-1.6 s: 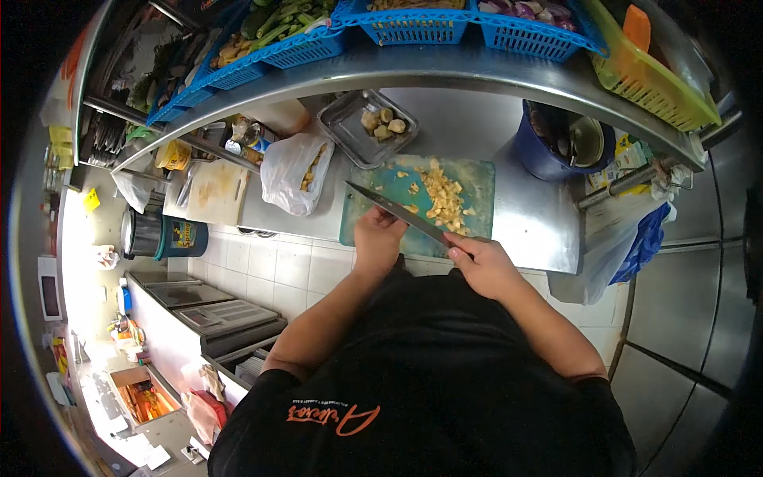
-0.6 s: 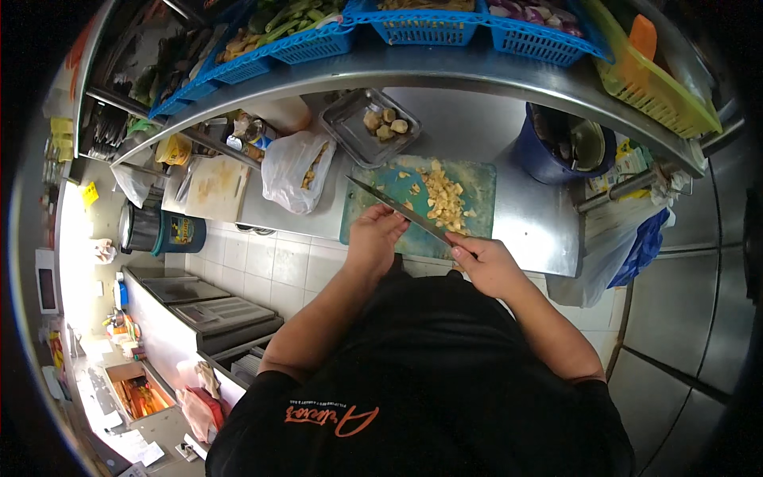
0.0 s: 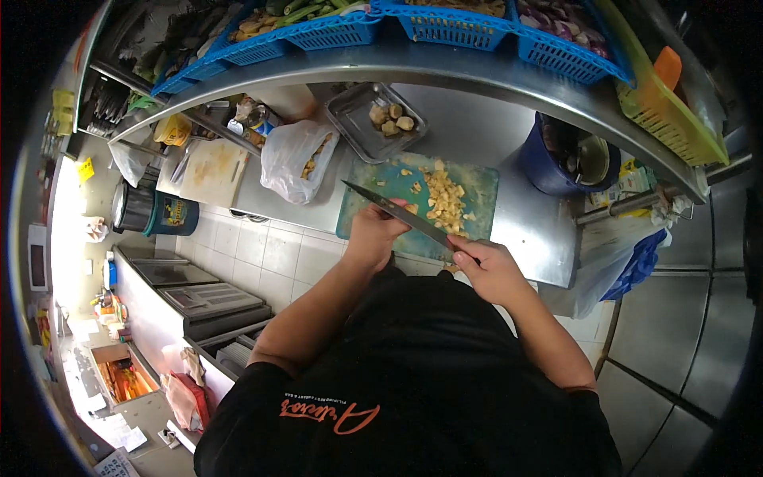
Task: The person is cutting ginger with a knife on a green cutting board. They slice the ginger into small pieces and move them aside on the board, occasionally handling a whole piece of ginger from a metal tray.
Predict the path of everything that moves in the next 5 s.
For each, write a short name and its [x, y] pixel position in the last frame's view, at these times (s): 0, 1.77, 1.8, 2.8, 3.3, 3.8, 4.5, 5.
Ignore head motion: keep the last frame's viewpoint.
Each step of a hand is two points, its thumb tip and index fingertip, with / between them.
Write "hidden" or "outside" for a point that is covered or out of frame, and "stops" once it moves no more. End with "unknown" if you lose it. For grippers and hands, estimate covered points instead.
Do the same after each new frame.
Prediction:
kitchen knife: [408, 218] [412, 222] [418, 223] [404, 230] [409, 226] [434, 223] [446, 226] [437, 228]
small ginger piece: [397, 205] [395, 208] [393, 212] [395, 213] [396, 213] [404, 216] [399, 220] [406, 220]
left hand: [409, 215]/[403, 198] [395, 210]/[398, 201] [395, 212]/[398, 203] [405, 226]/[404, 214] stops
right hand: [456, 254]/[452, 237] [462, 256]/[458, 238] [466, 255]/[463, 240] [461, 256]/[454, 240] [461, 259]/[455, 242] [472, 261]/[468, 246] [477, 256]/[473, 243] [473, 259]/[467, 247]

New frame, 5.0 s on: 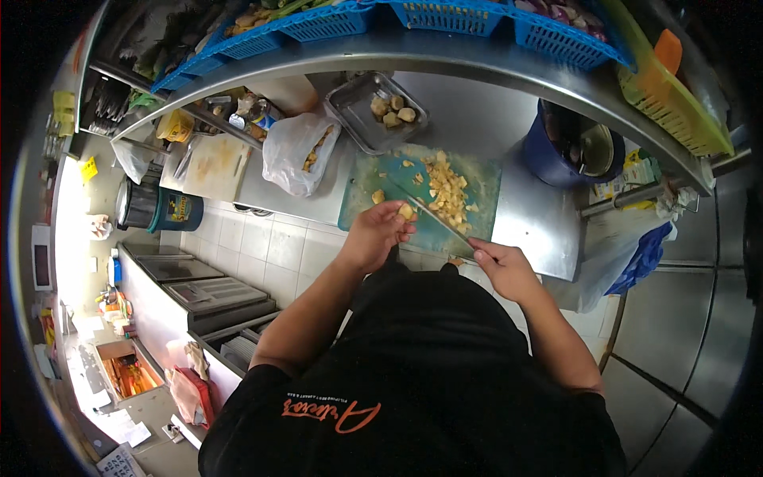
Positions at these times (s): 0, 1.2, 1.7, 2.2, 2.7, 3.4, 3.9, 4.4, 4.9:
kitchen knife: [438, 219] [448, 211] [414, 216] [422, 227] [413, 212] [412, 209] [422, 207] [460, 211] [527, 233]
small ginger piece: [407, 212] [403, 212] hidden hidden hidden hidden [409, 210] [461, 232] [389, 131]
left hand: [402, 214]/[408, 204] [404, 218]/[407, 203] [409, 215]/[408, 197] [410, 220]/[409, 211] [412, 205]/[414, 199] [405, 203]/[410, 195] [404, 205]/[408, 198] [455, 232]/[462, 215] [397, 136]/[392, 125]
right hand: [474, 251]/[469, 238] [487, 247]/[483, 236] [469, 254]/[463, 236] [470, 258]/[469, 238] [461, 249]/[457, 232] [460, 247]/[456, 227] [469, 244]/[466, 226] [495, 240]/[499, 224] [549, 274]/[554, 264]

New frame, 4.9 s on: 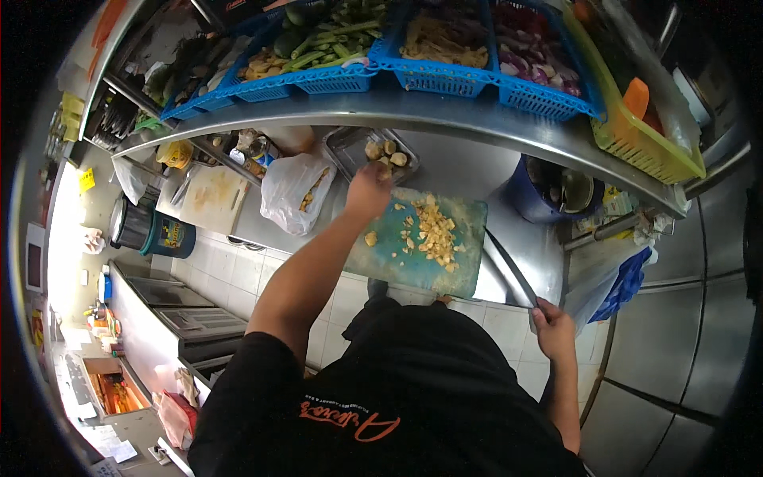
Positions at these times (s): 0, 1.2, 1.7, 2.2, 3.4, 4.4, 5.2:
kitchen knife: [514, 270] [501, 282] [508, 280] [499, 282] [441, 263] [411, 254] [426, 266]
small ginger piece: [385, 174] hidden hidden hidden [408, 167] stops
left hand: [392, 178]/[387, 167] [397, 170]/[408, 161] [396, 159]/[397, 160] [422, 203]/[420, 196] [377, 247]/[373, 235] [403, 247]/[410, 239] [395, 250]/[406, 245]
right hand: [535, 308]/[539, 298] [520, 317]/[526, 308] [524, 315]/[531, 305] [517, 319]/[524, 310] [472, 291]/[477, 299] [458, 289]/[455, 270] [463, 296]/[462, 277]

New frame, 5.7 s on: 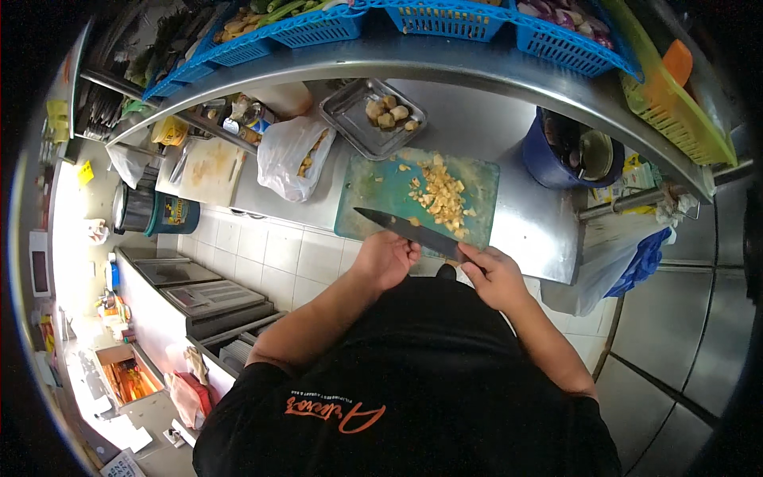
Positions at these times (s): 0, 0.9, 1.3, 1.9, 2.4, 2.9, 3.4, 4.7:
kitchen knife: [420, 235] [447, 226] [436, 226] [437, 225] [409, 228] [407, 224] [412, 227] [432, 226]
left hand: [397, 221]/[410, 218] [405, 223]/[414, 221] [404, 227]/[414, 222] [405, 225]/[414, 218] [414, 229]/[422, 223] [415, 223]/[426, 219] [412, 225]/[420, 222] [407, 222]/[418, 218]

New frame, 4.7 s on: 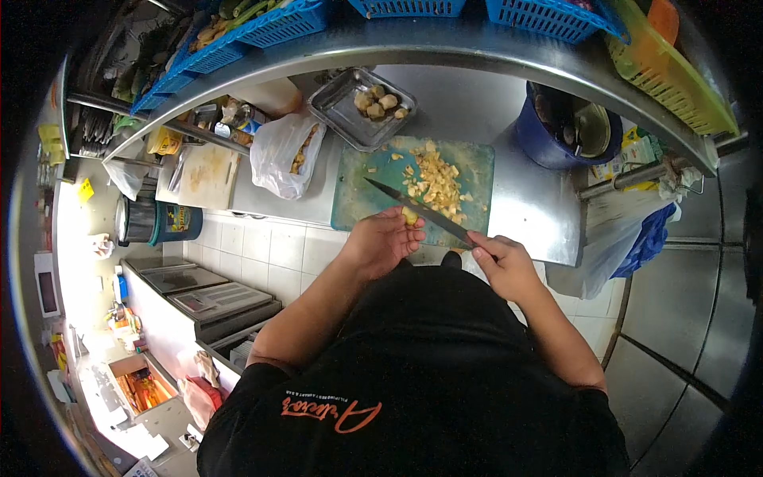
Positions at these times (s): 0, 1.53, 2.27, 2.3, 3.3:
kitchen knife: [427, 213] [400, 213] [421, 211] [428, 207] [411, 209]
left hand: [400, 212]/[412, 207] [404, 207]/[407, 200] stops
right hand: [477, 248]/[473, 230] [466, 250]/[460, 229] stops

